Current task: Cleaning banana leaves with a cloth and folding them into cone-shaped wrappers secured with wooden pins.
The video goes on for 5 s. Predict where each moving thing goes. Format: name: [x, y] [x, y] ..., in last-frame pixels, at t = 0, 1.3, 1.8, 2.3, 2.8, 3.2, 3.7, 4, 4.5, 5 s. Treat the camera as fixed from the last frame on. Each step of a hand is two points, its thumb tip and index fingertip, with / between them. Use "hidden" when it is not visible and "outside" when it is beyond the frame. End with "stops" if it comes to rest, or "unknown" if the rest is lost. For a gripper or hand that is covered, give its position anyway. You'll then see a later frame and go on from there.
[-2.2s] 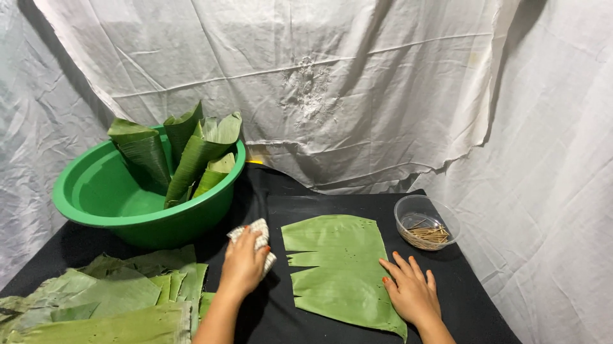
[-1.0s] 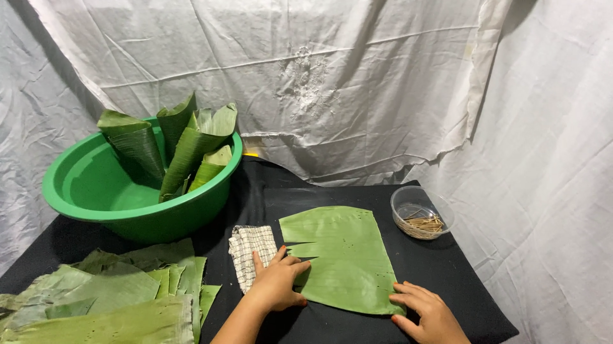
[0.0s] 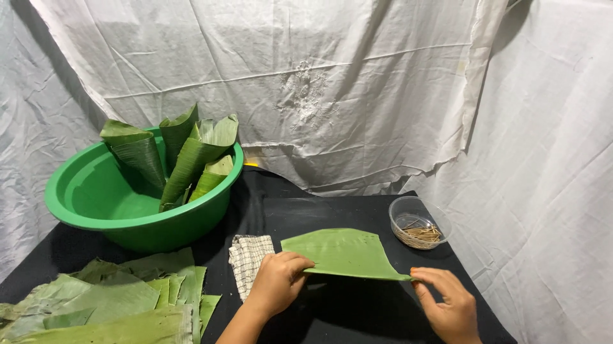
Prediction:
torn green banana leaf piece: [341, 255] [338, 261] [339, 266] [335, 267] [328, 260] stops
white checkered cloth: [252, 265] [252, 265] [252, 265] [252, 257] [250, 251] [282, 235] [325, 273] [341, 268] [320, 264] [302, 262]
left hand: [303, 277]/[311, 267] [287, 246]/[286, 229] [285, 267]/[283, 244] [283, 269]/[269, 254] [261, 253]/[257, 241] [285, 241]/[279, 233] [342, 288]/[331, 259] [365, 281]/[358, 249] [344, 273]/[333, 246] [330, 270]/[315, 244]
right hand: [416, 288]/[414, 277] [362, 200]/[361, 198] [360, 227]/[366, 202] [371, 285]/[375, 260] [350, 282]/[352, 257] [348, 282]/[351, 256] [363, 273]/[361, 253] [371, 271]/[365, 251] stops

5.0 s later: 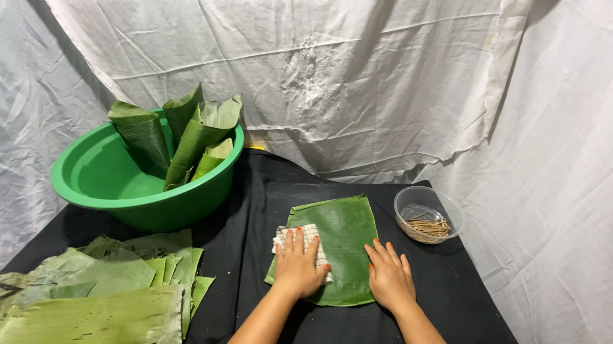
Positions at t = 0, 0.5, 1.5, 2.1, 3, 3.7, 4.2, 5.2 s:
white checkered cloth: [303, 253] [334, 256] [330, 259] [308, 251] [339, 254] [305, 240] [337, 239] [316, 232]
left hand: [327, 264]/[314, 236] [360, 275]/[348, 240] [357, 279]/[345, 242] [337, 266]/[321, 234] [362, 266]/[356, 237] [329, 248]/[316, 223] [361, 249]/[351, 223] [340, 241]/[328, 217]

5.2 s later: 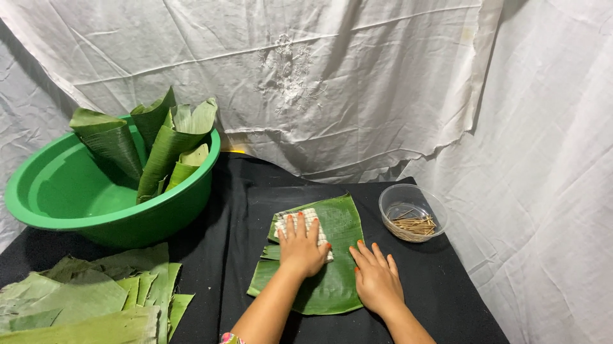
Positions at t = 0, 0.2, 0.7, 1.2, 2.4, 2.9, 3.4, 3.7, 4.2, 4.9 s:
white checkered cloth: [302, 236] [319, 241] [301, 242] [293, 243] [283, 248] [321, 254] [286, 252] [284, 251] [320, 257] [295, 261]
left hand: [327, 243]/[314, 219] [344, 252]/[331, 225] [326, 250]/[312, 225] [319, 249]/[304, 224] [308, 255]/[293, 230] [347, 267]/[333, 237] [310, 261]/[295, 234] [309, 260]/[293, 235] [347, 271]/[333, 239] [291, 269]/[284, 240]

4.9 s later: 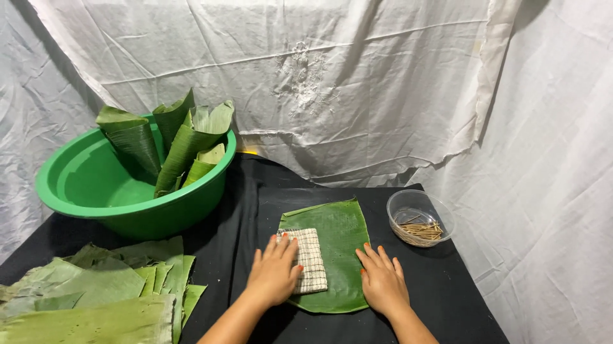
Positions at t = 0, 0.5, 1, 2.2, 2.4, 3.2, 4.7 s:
white checkered cloth: [303, 260] [299, 260] [299, 261] [318, 259] [319, 259] [332, 245] [306, 233]
left hand: [299, 267]/[293, 239] [276, 287]/[269, 250] [276, 287]/[267, 252] stops
right hand: [365, 274]/[360, 252] [357, 269]/[356, 248] [284, 271]/[289, 244] [300, 268]/[312, 241] [303, 269]/[312, 241] [314, 252]/[326, 228] [291, 242]/[298, 218]

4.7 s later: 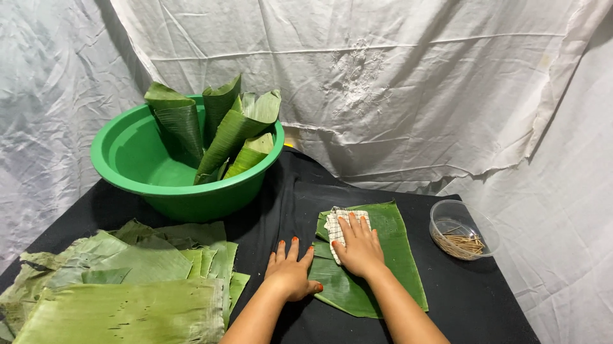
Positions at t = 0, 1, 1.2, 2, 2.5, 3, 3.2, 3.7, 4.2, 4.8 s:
white checkered cloth: [349, 235] [379, 230] [365, 233] [385, 234] [360, 241] [380, 246] [389, 250] [361, 257] [396, 274] [393, 274]
right hand: [335, 242]/[342, 219] [363, 237]/[374, 215] [350, 238]/[359, 216] [370, 241]/[379, 219] [345, 248]/[355, 224] [365, 254]/[374, 229] [374, 256]/[385, 234] [344, 265]/[356, 239] [380, 280]/[392, 255] [374, 279]/[387, 254]

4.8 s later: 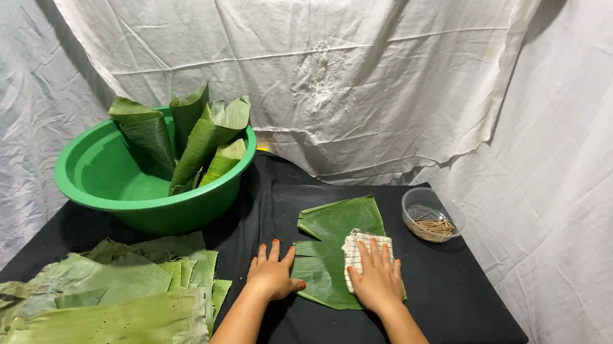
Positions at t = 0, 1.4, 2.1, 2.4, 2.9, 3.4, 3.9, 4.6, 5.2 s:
white checkered cloth: [369, 261] [431, 267] [449, 285] stops
left hand: [304, 285]/[290, 250] [303, 287]/[290, 253] [297, 304]/[302, 296] [294, 301]/[297, 297] [297, 293]/[297, 287] [298, 265]/[304, 261] [285, 239]/[295, 230] [282, 213]/[287, 204] [287, 217]/[289, 213]
right hand: [352, 268]/[363, 243] [438, 284]/[426, 261] [406, 309]/[402, 288] [398, 309]/[393, 295] [399, 304]/[398, 299] [417, 285]/[414, 277] [440, 249]/[437, 238] [377, 213]/[374, 206] [368, 218]/[365, 209]

